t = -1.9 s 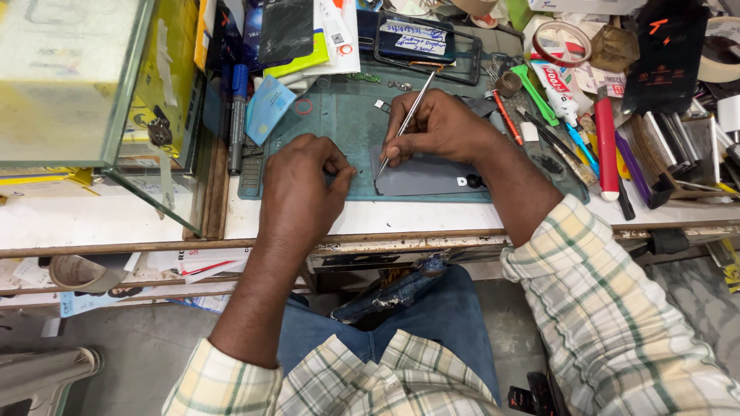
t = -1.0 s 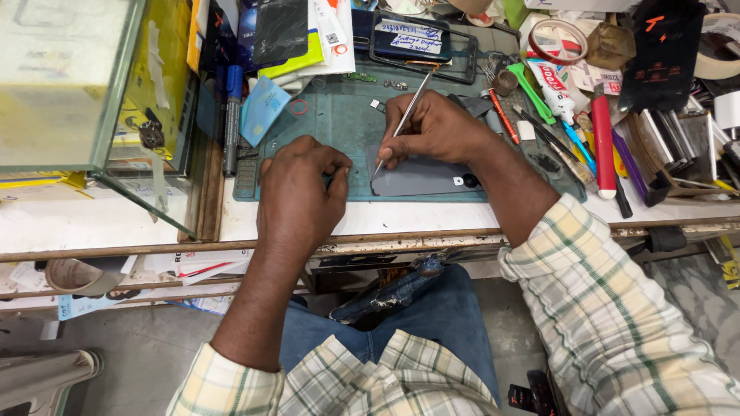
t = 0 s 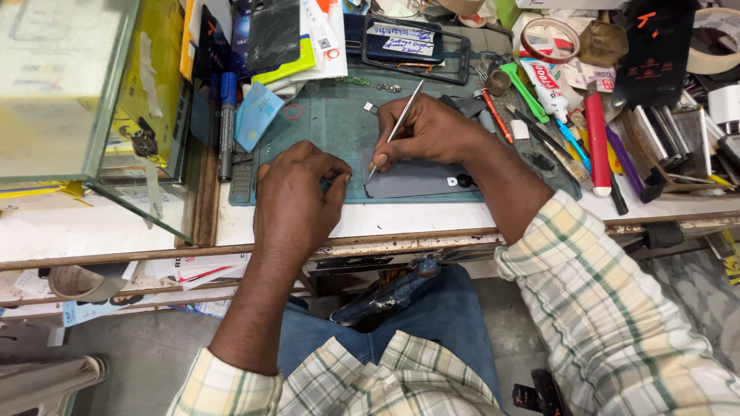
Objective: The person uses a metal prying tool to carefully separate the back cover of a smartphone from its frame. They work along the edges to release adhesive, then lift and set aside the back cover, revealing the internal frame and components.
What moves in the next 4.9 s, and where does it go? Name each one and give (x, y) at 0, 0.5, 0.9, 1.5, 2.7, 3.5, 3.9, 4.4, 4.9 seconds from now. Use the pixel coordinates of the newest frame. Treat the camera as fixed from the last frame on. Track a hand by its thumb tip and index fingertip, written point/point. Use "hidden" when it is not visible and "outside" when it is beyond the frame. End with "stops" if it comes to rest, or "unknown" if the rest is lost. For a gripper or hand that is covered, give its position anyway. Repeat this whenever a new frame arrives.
metal tweezers: (397, 127) (394, 124) (395, 120) (401, 109) (524, 145) (401, 195) (395, 200) stops
left hand: (342, 182)/(344, 174) (354, 193)/(357, 184) (356, 184)/(353, 184) (349, 186)/(350, 190) (330, 161)/(334, 154) (354, 176)/(354, 147) (358, 184)/(355, 152) (360, 186)/(359, 161) (362, 186)/(359, 160)
right hand: (380, 157)/(392, 149) (377, 150)/(389, 146) (375, 148)/(386, 145) (377, 124)/(390, 129) (494, 147)/(503, 135) (435, 197)/(418, 187) (427, 207)/(411, 196) stops

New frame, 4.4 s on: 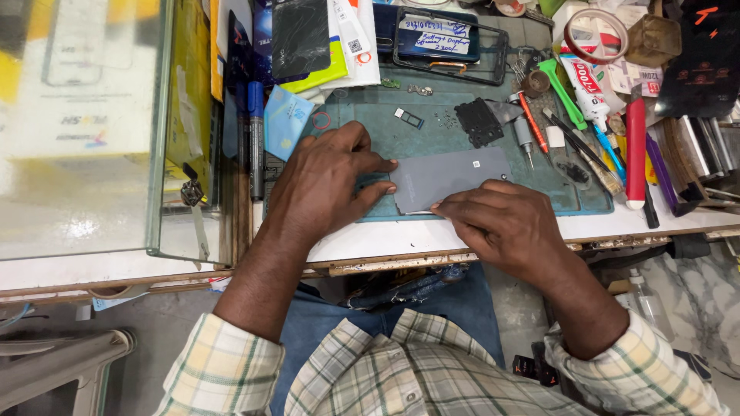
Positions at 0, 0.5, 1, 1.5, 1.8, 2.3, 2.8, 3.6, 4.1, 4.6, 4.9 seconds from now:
right hand: (454, 222)/(441, 211) (456, 223)/(442, 214) (451, 225)/(432, 214) (448, 228)/(435, 212) (453, 226)/(440, 214) (448, 228)/(428, 215) (441, 228)/(424, 210) (449, 220)/(438, 211) (450, 223)/(434, 215) (445, 229)/(426, 214) (437, 221)/(427, 210)

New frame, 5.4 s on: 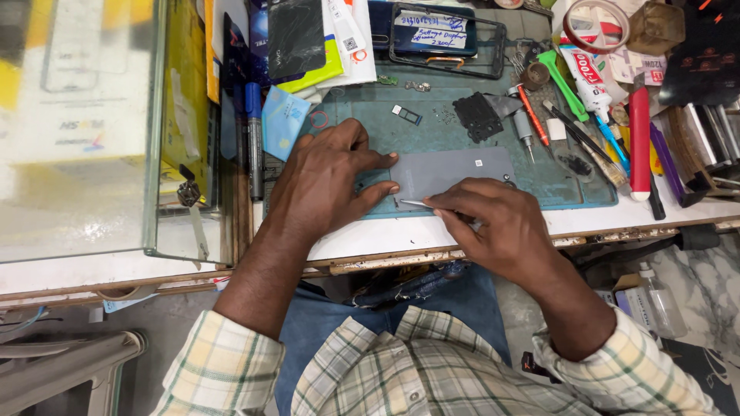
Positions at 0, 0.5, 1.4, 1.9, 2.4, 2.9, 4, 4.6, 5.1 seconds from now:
metal tweezers: (425, 205) (412, 206) (414, 207) (428, 207) (425, 208) (437, 211) (411, 206) (409, 202) (413, 210)
left hand: (392, 196)/(390, 161) (393, 193)/(389, 160) (393, 194)/(388, 159) (391, 191)/(392, 161) (389, 205)/(390, 194) (381, 173)/(373, 172) (387, 191)/(391, 176) stops

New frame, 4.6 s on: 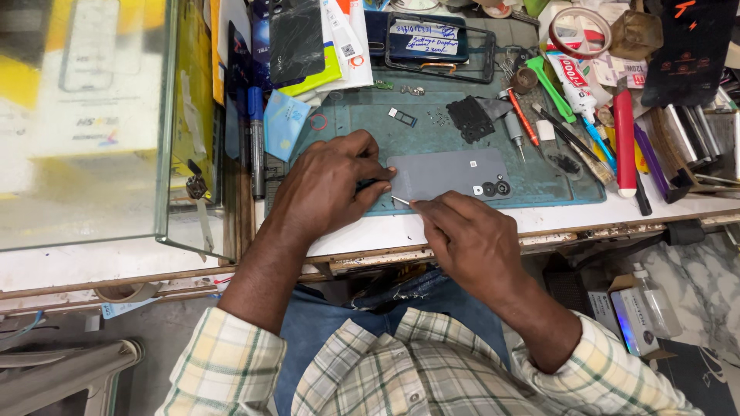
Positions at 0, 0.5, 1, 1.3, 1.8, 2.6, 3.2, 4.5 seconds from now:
metal tweezers: (406, 202) (409, 209) (404, 204) (410, 203) (425, 204) (422, 202) (418, 207) (410, 203)
right hand: (426, 221)/(416, 203) (432, 223)/(422, 209) (427, 221)/(414, 203) (428, 217)/(417, 201) (430, 209)/(423, 194) (425, 206)/(418, 192) (434, 217)/(429, 206) (433, 219)/(421, 204)

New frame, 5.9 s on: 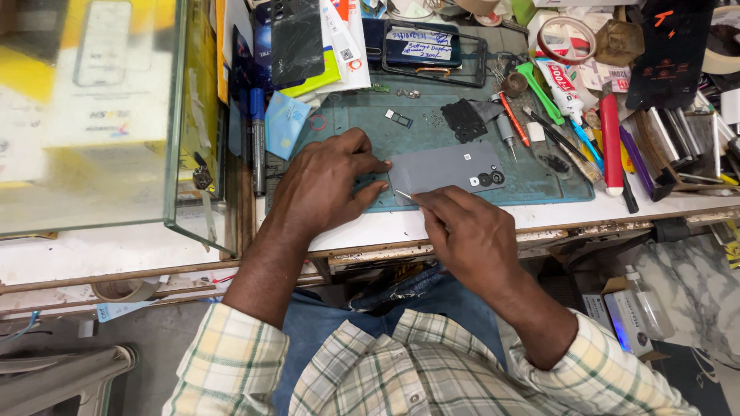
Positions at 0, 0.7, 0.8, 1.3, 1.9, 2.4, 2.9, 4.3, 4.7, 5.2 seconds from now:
metal tweezers: (408, 196) (404, 197) (404, 197) (423, 199) (473, 168) (518, 164) (542, 149) (574, 43) outside outside
grey phone back cover: (445, 173) (445, 173) (445, 173) (445, 173) (445, 173) (446, 169) (450, 163) (460, 36) (347, 8) (323, 18)
left hand: (381, 191)/(382, 169) (381, 190)/(382, 167) (381, 190)/(382, 168) (386, 198)/(389, 173) (369, 153)/(360, 157) (379, 181)/(380, 164) (380, 183)/(377, 165) (375, 164)/(370, 153) (369, 162)/(364, 158) (370, 164)/(364, 160)
right hand: (423, 209)/(417, 195) (425, 212)/(417, 200) (426, 212)/(416, 200) (425, 203)/(419, 189) (474, 176)/(473, 161) (494, 175)/(513, 169) (506, 162)/(515, 154) (530, 47)/(522, 35) (399, 16)/(405, 13) (437, 24)/outside

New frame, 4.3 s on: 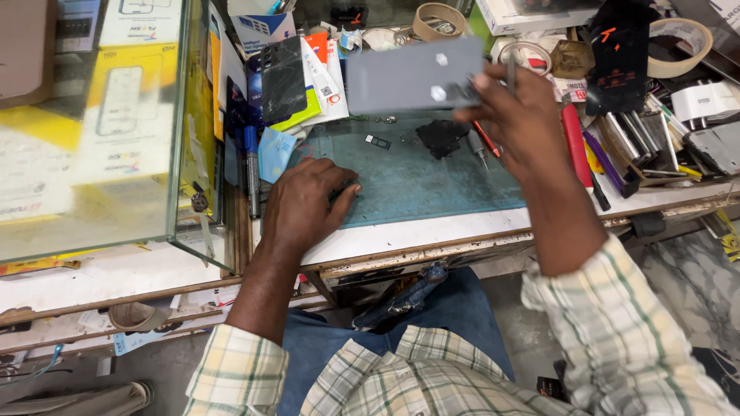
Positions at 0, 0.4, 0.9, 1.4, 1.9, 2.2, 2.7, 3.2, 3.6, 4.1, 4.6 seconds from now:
metal tweezers: (511, 74) (388, 46) (415, 30) (404, 67) (430, 53) (428, 139) (432, 179) (494, 152) (499, 165) (453, 161) (391, 164)
grey phone back cover: (416, 76) (324, 62) (305, 71) stops
black phone frame: hidden hidden hidden (407, 77) (427, 66) (413, 147) (412, 190) (419, 193) (418, 191) (416, 191) (408, 194)
left hand: (354, 189)/(350, 180) (349, 188)/(344, 185) (349, 189)/(345, 186) (349, 189)/(345, 187) (348, 186)/(344, 183) (332, 173)/(334, 167) (340, 175)/(338, 168) (379, 232)/(362, 171) stops
right hand: (474, 80)/(469, 71) (367, 64)/(373, 62) (401, 68)/(405, 41) (411, 107)/(403, 53) (435, 101)/(426, 39) (425, 182)/(410, 121) (423, 214)/(411, 156) (497, 161)/(489, 146) (499, 176)/(499, 150) (442, 170)/(441, 148) (390, 175)/(390, 166)

